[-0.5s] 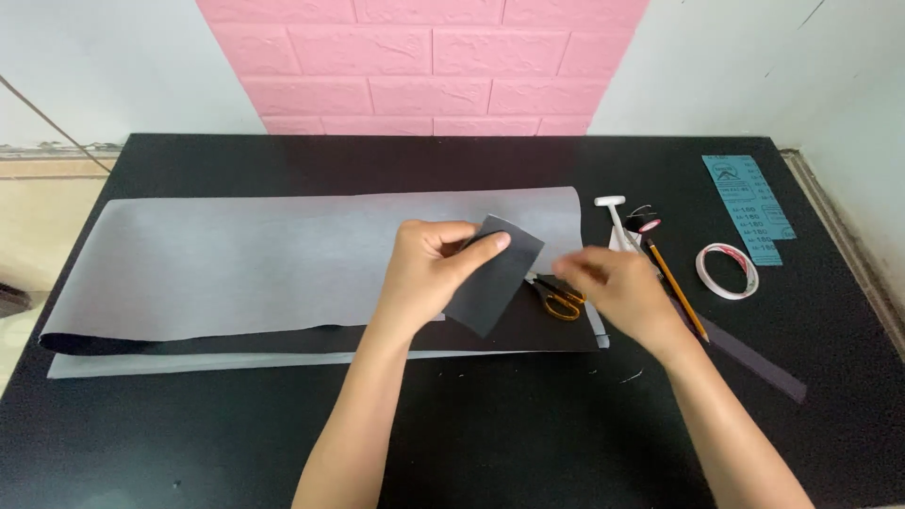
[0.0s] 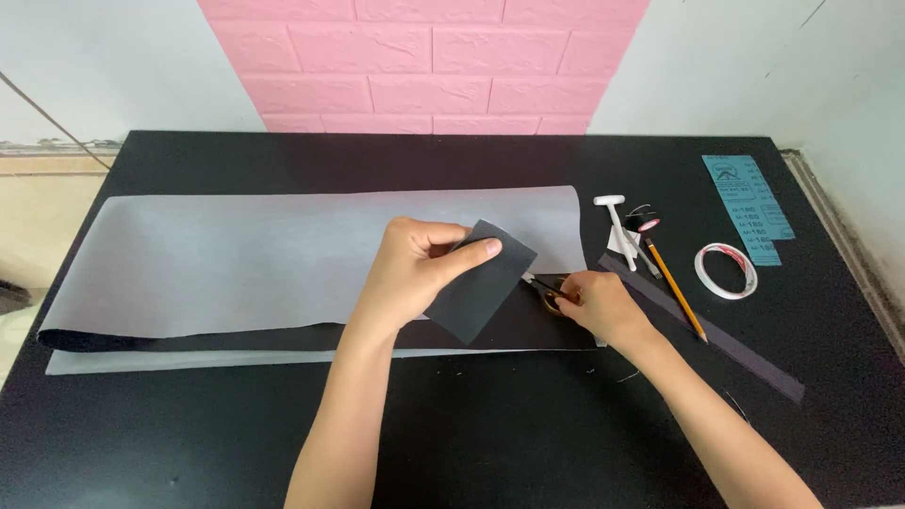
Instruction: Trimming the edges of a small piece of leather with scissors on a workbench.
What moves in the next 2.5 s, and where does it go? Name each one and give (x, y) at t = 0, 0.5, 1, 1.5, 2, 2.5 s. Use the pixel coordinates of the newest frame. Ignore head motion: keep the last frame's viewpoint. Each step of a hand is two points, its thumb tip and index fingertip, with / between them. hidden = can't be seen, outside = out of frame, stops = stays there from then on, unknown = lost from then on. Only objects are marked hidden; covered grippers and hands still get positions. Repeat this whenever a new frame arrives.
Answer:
small black leather piece: (481, 281) (485, 307) (493, 319) stops
orange-handled scissors: (542, 287) (584, 299) (576, 322) stops
left hand: (490, 251)/(484, 268) (493, 279)/(491, 284) (515, 290)/(495, 310) (511, 291)/(486, 312) (509, 290)/(489, 308) (506, 289)/(497, 301)
right hand: (556, 300)/(565, 289) (607, 344)/(580, 351) (574, 385)/(590, 369) (573, 382)/(597, 366) (563, 374)/(589, 361) (565, 369)/(593, 357)

